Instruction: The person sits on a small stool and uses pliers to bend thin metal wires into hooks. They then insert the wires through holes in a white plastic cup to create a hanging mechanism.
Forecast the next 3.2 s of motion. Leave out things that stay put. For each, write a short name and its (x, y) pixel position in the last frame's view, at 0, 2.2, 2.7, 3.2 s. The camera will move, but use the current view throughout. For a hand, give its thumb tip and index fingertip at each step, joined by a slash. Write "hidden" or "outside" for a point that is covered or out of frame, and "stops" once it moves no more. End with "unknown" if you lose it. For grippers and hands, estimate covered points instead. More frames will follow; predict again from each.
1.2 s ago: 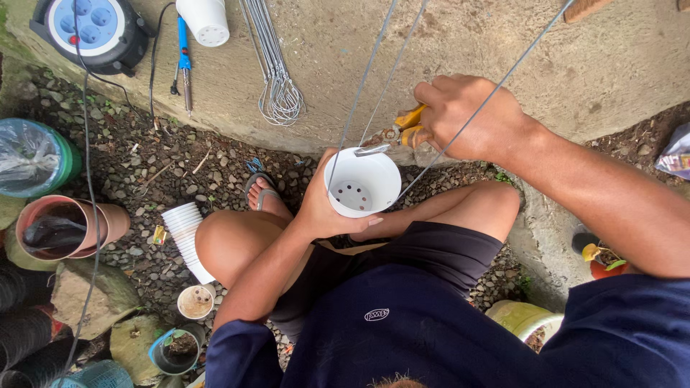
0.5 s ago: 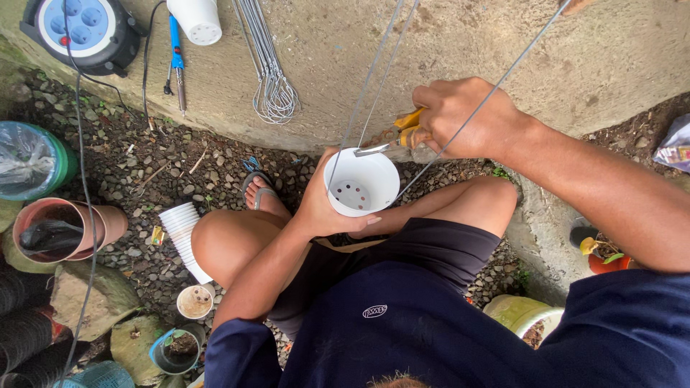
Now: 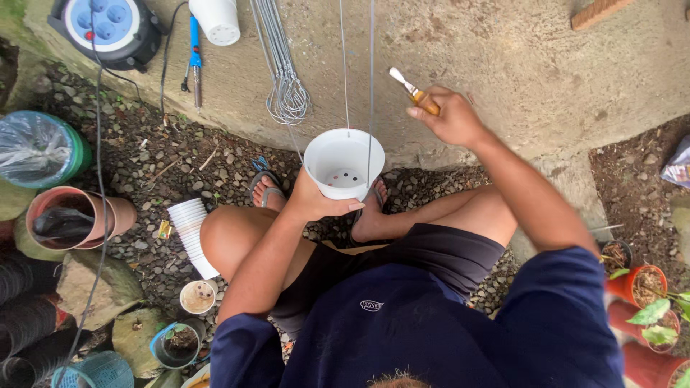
white plastic cup with holes: (344, 164) (350, 186) (365, 190) (355, 198)
three-strand wire hanger: (358, 59) (349, 36) (371, 122) (355, 121)
left hand: (357, 205)/(349, 149) (353, 215)/(348, 173) (354, 156)/(321, 86) (353, 86)/(350, 52)

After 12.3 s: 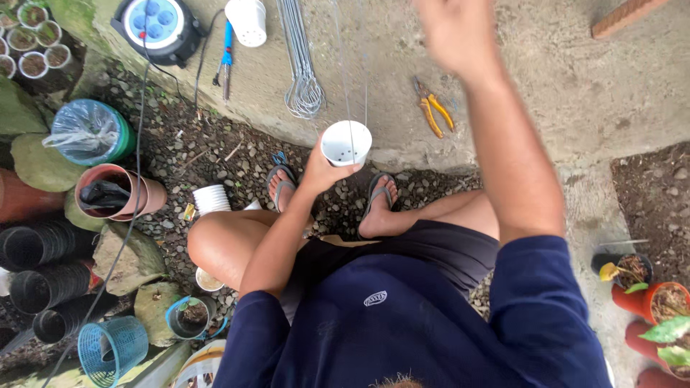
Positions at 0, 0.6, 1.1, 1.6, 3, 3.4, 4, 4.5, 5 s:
white plastic cup with holes: (346, 143) (363, 162) (366, 167) (349, 154) (287, 102) (248, 92) (156, 26) (157, 10) (162, 16)
three-strand wire hanger: (350, 54) (417, 83) (418, 83) (385, 59) (285, 21) outside outside outside hidden
left hand: (358, 166)/(340, 130) (380, 184)/(356, 141) (376, 191)/(359, 146) (361, 178)/(335, 139) (309, 116)/(271, 89) (257, 87)/(228, 79) (162, 5)/(123, 31) (164, 1)/(128, 24) (183, 16)/(141, 4)

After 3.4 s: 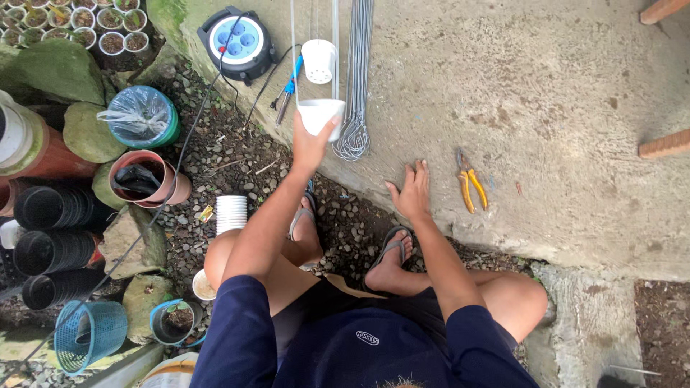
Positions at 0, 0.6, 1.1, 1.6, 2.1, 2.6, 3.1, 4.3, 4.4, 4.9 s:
white plastic cup with holes: (321, 117) (270, 48) (274, 36) (280, 44) (287, 57) (294, 69) stops
three-strand wire hanger: (321, 38) (279, 7) (287, 10) hidden hidden hidden hidden hidden hidden hidden
three-strand wire hanger: hidden hidden hidden hidden hidden hidden (354, 115) (382, 121) (392, 128) (399, 157)
left hand: (336, 118)/(314, 104) (286, 35)/(246, 44) (285, 32)/(250, 39) (300, 48)/(272, 31) (394, 347)/(415, 326) (389, 375)/outside outside (411, 358)/(418, 339) (406, 353)/(412, 326) (419, 369)/(423, 338)
right hand: (387, 182)/(408, 162) (385, 181)/(408, 162) (383, 183)/(406, 164) (384, 176)/(406, 157) (355, 155)/(360, 147) (347, 152)/(346, 151) (353, 154)/(355, 152) (394, 176)/(394, 175) (406, 184)/(405, 184) (411, 234)/(408, 236)

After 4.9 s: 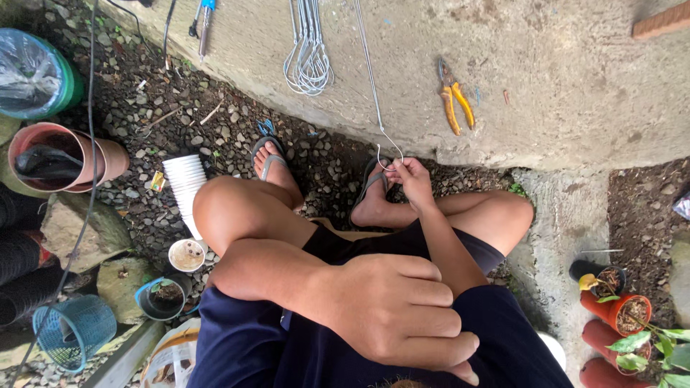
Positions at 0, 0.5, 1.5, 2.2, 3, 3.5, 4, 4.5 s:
three-strand wire hanger: (370, 70) (363, 63) outside outside (420, 53) (425, 47) (422, 51) (410, 32)
left hand: (467, 371)/(467, 337) (411, 216)/(426, 204) outside outside outside outside outside outside
right hand: (397, 160)/(394, 163) (389, 177)/(388, 170) (368, 111)/(375, 75) (389, 105)/(370, 95) (401, 88)/(406, 67) (407, 82)/(411, 65) (408, 76)/(417, 77) (415, 68)/(422, 71)

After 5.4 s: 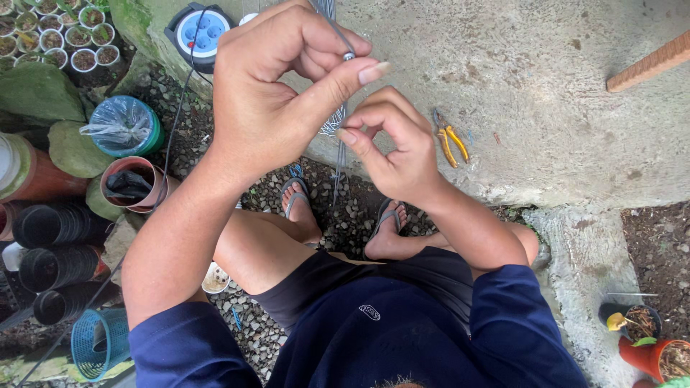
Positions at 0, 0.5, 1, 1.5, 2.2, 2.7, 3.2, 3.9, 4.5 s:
three-strand wire hanger: (344, 119) (334, 115) (333, 111) (334, 106) (318, 105) (312, 91) (353, 104) (394, 106) (389, 107)
left hand: (370, 63)/(350, 60) (354, 65)/(333, 68) (345, 65)/(337, 40) (336, 52)/(341, 35) (313, 31)/(313, 17) (292, 0)/outside unknown
right hand: (343, 134)/(352, 125) (341, 131)/(350, 126) (346, 127)/(353, 123) (347, 125)/(359, 120) (326, 134)/(330, 134) (331, 153)/(335, 150) (360, 227)/(355, 224) (387, 178)/(382, 173) (393, 119)/(389, 116)

